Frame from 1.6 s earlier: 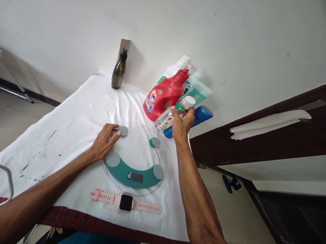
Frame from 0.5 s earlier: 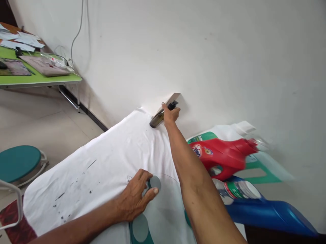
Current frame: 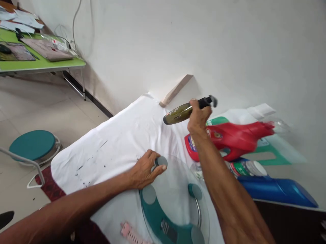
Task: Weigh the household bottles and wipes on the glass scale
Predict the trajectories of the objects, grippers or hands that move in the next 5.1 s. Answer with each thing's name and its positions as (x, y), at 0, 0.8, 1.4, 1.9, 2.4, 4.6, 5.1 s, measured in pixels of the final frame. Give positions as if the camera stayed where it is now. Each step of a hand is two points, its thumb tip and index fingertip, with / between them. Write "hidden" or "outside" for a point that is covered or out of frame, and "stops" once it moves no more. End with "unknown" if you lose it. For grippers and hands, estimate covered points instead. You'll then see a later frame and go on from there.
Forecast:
dark olive pump bottle: (185, 112) (223, 216) (223, 206) stops
beige Rejoice tube: (176, 91) (176, 91) (176, 91) (176, 91) (176, 91) (175, 90) (184, 96)
right hand: (192, 100)/(193, 102) (232, 204)/(225, 198) outside/(225, 219) (243, 241)/(219, 215) outside/(246, 218) (173, 85)/(182, 86) (188, 94)/(185, 96)

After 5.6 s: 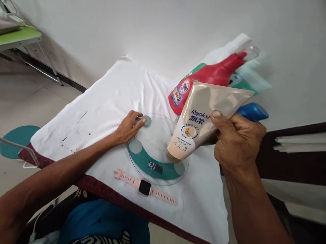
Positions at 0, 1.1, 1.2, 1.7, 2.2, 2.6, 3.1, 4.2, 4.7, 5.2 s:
beige Rejoice tube: (201, 119) (218, 133) (218, 133) (218, 133) (218, 133) (212, 128) (293, 163) (250, 150) stops
small clear bottle with white cap: (212, 107) (212, 107) (212, 107) (212, 107) (212, 107) (212, 107) (212, 107) (212, 107) (212, 107) (197, 113)
right hand: (212, 114)/(220, 134) (231, 172)/(202, 165) (223, 167)/(200, 166) (214, 162)/(197, 164) (217, 163)/(200, 164) (200, 134)/(201, 133) (287, 164)/(279, 161) (205, 141)/(227, 130) (203, 75)/(237, 61) (214, 100)/(223, 91)

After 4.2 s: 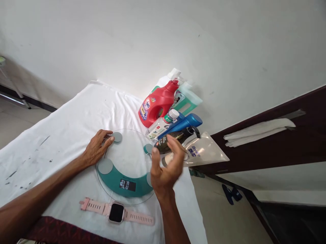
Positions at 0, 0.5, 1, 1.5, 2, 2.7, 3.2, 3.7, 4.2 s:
small clear bottle with white cap: (162, 125) (162, 125) (158, 126) (146, 134) (147, 135) (147, 135) (147, 135) (138, 111) (114, 75)
right hand: (157, 150)/(169, 138) (151, 98)/(170, 88) (166, 115)/(170, 108) (149, 121)/(153, 114) (168, 153)/(171, 147) (165, 179)/(161, 181) (151, 149)/(162, 144) (131, 96)/(141, 103) (110, 65)/(116, 68)

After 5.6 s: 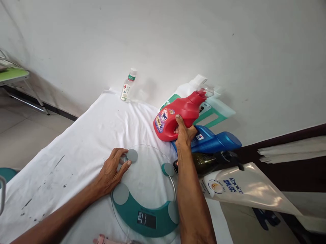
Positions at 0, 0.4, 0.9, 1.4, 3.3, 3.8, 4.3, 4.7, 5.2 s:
red OMO detergent bottle: (177, 117) (185, 122) (191, 162) (194, 153) (184, 161) (149, 97) (148, 94) stops
white detergent bottle with green label: (182, 92) (182, 92) (182, 92) (182, 92) (182, 92) (182, 92) (182, 92) (182, 92) (178, 104)
right hand: (179, 114)/(180, 122) (188, 123)/(189, 135) (191, 184)/(205, 210) (249, 232)/(205, 219) (235, 171)/(207, 184) (175, 86)/(163, 100) unknown

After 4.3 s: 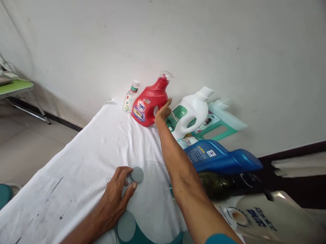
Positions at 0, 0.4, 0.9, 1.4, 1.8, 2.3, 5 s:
white detergent bottle with green label: (190, 113) (190, 113) (185, 118) (197, 143) (224, 203) (225, 190) (160, 118)

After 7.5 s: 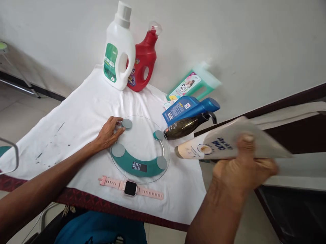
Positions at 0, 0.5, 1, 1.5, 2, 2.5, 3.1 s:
beige Rejoice tube: (224, 144) (170, 124) (178, 122) (178, 122) (178, 122) (169, 125) (143, 67)
right hand: (240, 129)/(240, 133) (176, 113)/(174, 116) (214, 159)/(178, 152) (197, 150)/(173, 152) (196, 150)/(174, 152) (176, 117)/(175, 116) (144, 57)/(144, 59)

